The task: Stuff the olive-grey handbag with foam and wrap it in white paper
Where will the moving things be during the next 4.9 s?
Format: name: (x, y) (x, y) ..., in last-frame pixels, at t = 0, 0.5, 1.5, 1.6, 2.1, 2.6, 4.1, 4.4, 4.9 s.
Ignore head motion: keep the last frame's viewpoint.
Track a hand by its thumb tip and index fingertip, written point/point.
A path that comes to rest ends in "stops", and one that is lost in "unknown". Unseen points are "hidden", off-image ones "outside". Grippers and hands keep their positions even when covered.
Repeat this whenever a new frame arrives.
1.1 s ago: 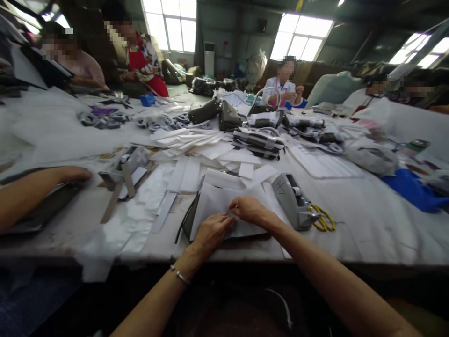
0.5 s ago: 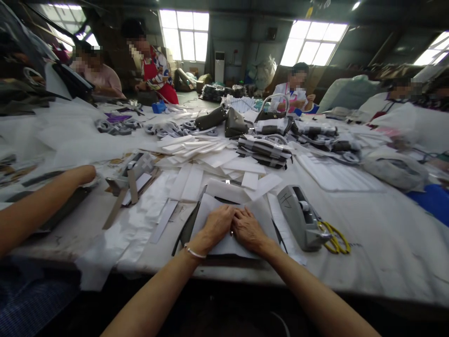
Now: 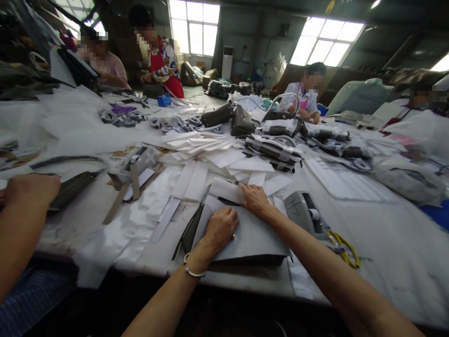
olive-grey handbag: (235, 230) (235, 230) (228, 232) (228, 234) (227, 232) (225, 234) (230, 237) (226, 241) (222, 244)
white wrapping paper sheet: (239, 229) (241, 227) (231, 234) (230, 236) (231, 236) (230, 236) (225, 236) (224, 235) (222, 235)
white foam strip: (227, 192) (269, 171) stops
left hand: (236, 220)/(235, 219) (237, 220)/(234, 219) (225, 219)/(220, 217) (225, 218)/(220, 217) (222, 208)/(217, 211) (218, 207)/(216, 210) (237, 266)/(237, 249) stops
right hand: (242, 202)/(239, 185) (272, 161)/(277, 145) (231, 220)/(238, 218) (232, 220)/(238, 220) (235, 208)/(240, 214) (241, 205)/(244, 190) (231, 233)/(232, 231) (233, 243)/(227, 243) (237, 240)/(230, 250)

